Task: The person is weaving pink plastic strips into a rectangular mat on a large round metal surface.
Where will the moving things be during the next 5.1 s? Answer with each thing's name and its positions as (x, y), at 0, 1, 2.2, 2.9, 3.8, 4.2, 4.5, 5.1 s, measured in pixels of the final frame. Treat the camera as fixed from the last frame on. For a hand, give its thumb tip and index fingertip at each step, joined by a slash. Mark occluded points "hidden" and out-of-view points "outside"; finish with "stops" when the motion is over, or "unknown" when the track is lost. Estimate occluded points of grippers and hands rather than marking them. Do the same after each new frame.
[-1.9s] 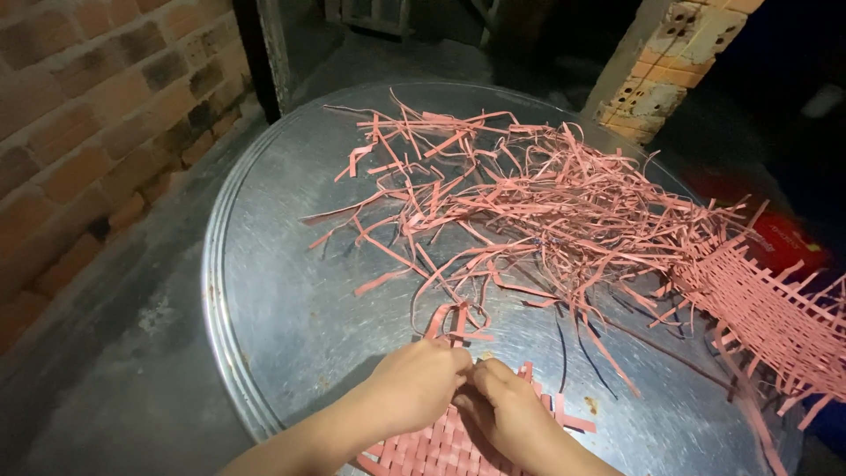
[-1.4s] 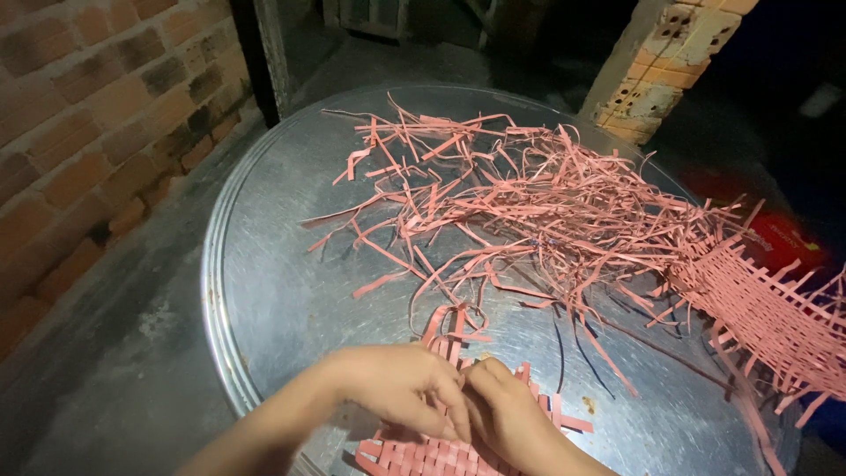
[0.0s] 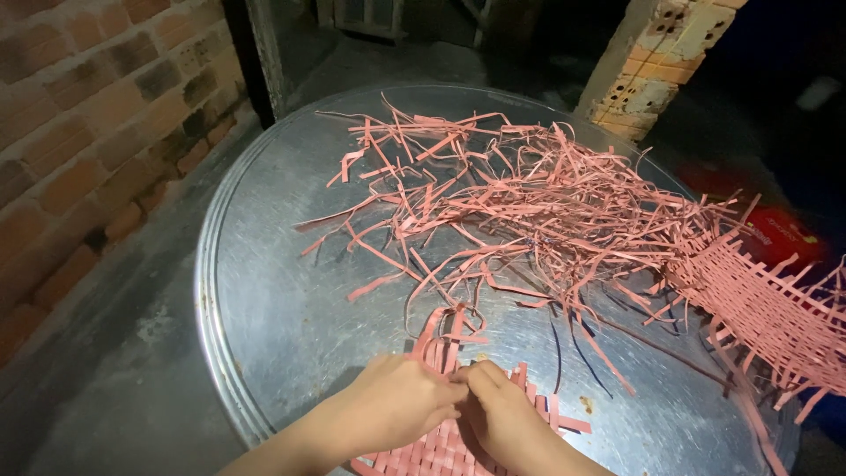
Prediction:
pink woven plastic mat: (452, 447) (471, 441) (498, 443) (487, 441) (487, 438) (488, 432) (488, 437) (497, 446)
left hand: (445, 402)/(440, 402) (436, 410)/(433, 406) (494, 426)/(462, 401) (444, 395)/(424, 376) (441, 362)/(434, 374) (436, 361)/(428, 376) (436, 359)/(432, 376) (447, 362)/(437, 378)
right hand: (468, 405)/(450, 383) (510, 449)/(518, 400) (546, 439)/(542, 397) (477, 403)/(466, 386) (510, 417)/(501, 414) (594, 460)/(582, 437) outside/(539, 475) (486, 387)/(488, 381)

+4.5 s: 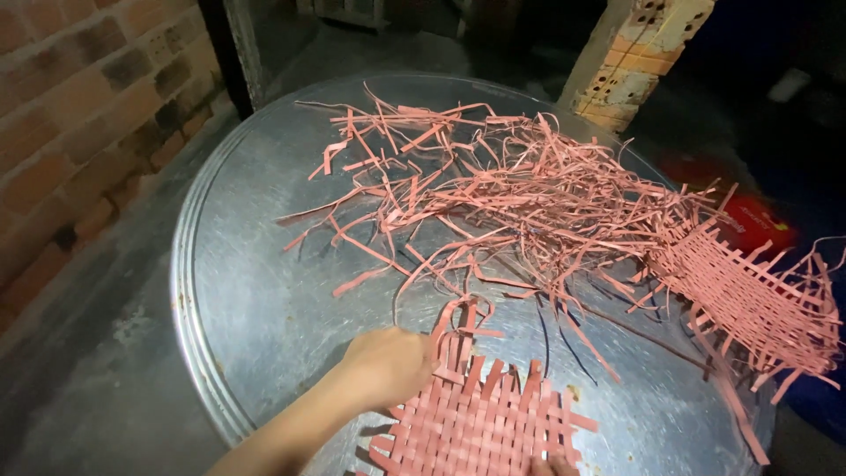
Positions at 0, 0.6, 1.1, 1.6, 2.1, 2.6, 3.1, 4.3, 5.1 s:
pink woven plastic mat: (476, 430) (485, 438) (492, 428) stops
left hand: (423, 354)/(418, 372) (433, 357)/(424, 373) (455, 353)/(450, 369) (451, 343)/(456, 354) (430, 347)/(448, 338) (456, 378)/(433, 387) (442, 358)/(458, 345) (411, 360)/(420, 370) (456, 301)/(425, 319)
right hand: outside/(527, 464) (473, 380)/(475, 374) (459, 378)/(468, 377) (471, 374)/(479, 376) (472, 373)/(482, 378) (469, 375)/(469, 365) (471, 377)/(465, 379) (446, 377)/(446, 368) (441, 373)/(451, 370)

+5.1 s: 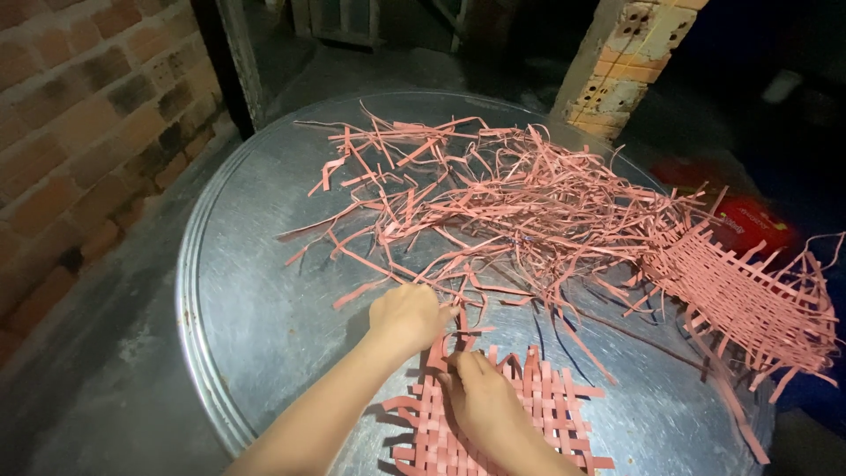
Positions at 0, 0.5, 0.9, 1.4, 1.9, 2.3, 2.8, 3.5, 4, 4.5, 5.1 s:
pink woven plastic mat: (496, 428) (495, 428) (496, 429) (496, 426) (496, 426) (495, 424) (494, 426) (493, 430) (493, 429) (495, 427) (510, 442)
left hand: (455, 304)/(425, 323) (486, 329)/(442, 309) (456, 333)/(460, 311) (432, 344)/(450, 347) (416, 366)/(431, 364) (415, 371)/(439, 363) (440, 380)/(421, 383) (478, 414)/(461, 364) (460, 413)/(458, 369) (465, 416)/(459, 383) (434, 411)/(422, 374)
right hand: (442, 375)/(452, 372) (442, 374)/(453, 369) (444, 374)/(453, 370) (447, 373)/(455, 374) (448, 374)/(450, 366) (449, 376)/(441, 367) (466, 367)/(450, 367) (512, 428)/(518, 378) (509, 433)/(516, 386) (511, 435)/(510, 392) (647, 405)/(636, 380)

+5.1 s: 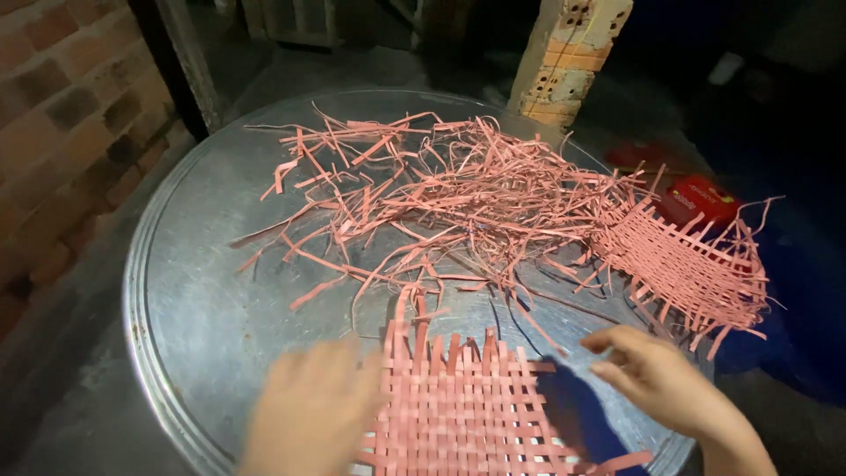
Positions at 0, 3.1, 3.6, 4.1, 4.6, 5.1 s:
pink woven plastic mat: (460, 418) (485, 454) (480, 428) (459, 408) (450, 409) (455, 397)
right hand: (590, 371)/(581, 349) (538, 430)/(556, 387) (540, 417)/(549, 378) (530, 399)/(533, 376) (523, 407)/(527, 386) (540, 406)/(544, 375)

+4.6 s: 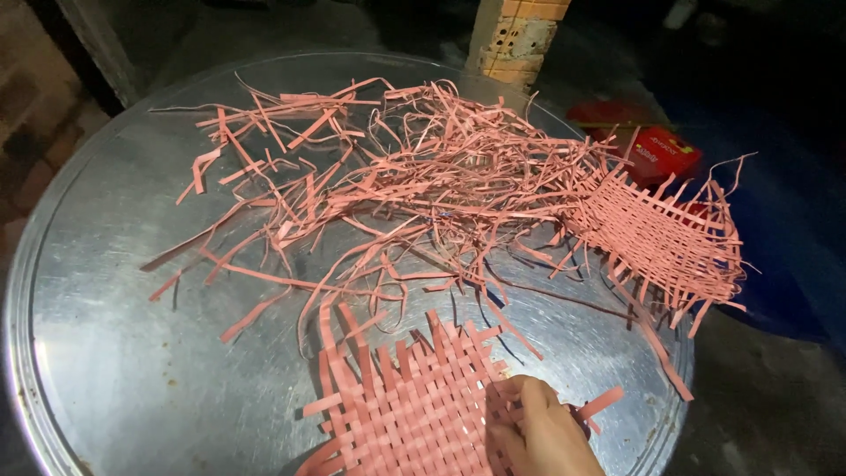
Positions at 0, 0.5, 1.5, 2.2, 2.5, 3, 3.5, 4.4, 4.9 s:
pink woven plastic mat: (426, 426) (428, 428) (437, 430) (437, 430) stops
left hand: (366, 461)/(354, 449) outside (436, 462)/(387, 383) (434, 471)/(381, 389) (438, 454)/(395, 369) (440, 454)/(389, 372) (439, 454)/(396, 374) (435, 457)/(393, 376) (434, 452)/(384, 408)
right hand: (504, 423)/(507, 396) (522, 423)/(525, 388) (459, 437)/(436, 371) outside/(464, 396) (456, 467)/(443, 373) (439, 431)/(431, 359) (440, 434)/(430, 367) (471, 413)/(470, 370) (453, 464)/(432, 383)

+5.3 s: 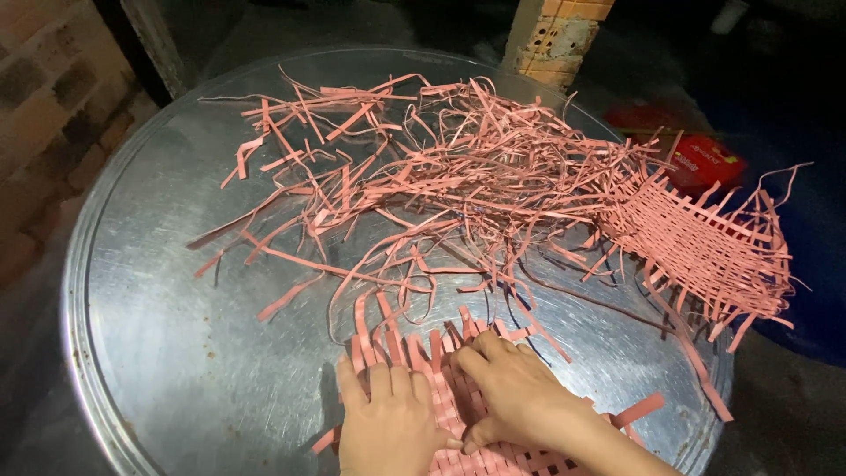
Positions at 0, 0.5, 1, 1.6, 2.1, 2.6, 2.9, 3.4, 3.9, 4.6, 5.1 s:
left hand: (458, 442)/(405, 390) (460, 445)/(407, 387) (458, 446)/(408, 382) (386, 428)/(382, 439) (433, 430)/(390, 404) (443, 435)/(396, 388) (403, 406)/(402, 393) (412, 410)/(404, 395) (419, 417)/(406, 394) (415, 410)/(403, 393) (439, 433)/(407, 356)
right hand: (473, 454)/(459, 367) (472, 456)/(455, 371) (471, 456)/(455, 378) (472, 455)/(458, 375) (470, 454)/(459, 372) (471, 452)/(458, 370) (470, 453)/(460, 373) (471, 452)/(461, 376) (496, 445)/(495, 364) (494, 447)/(477, 362) (495, 455)/(468, 345)

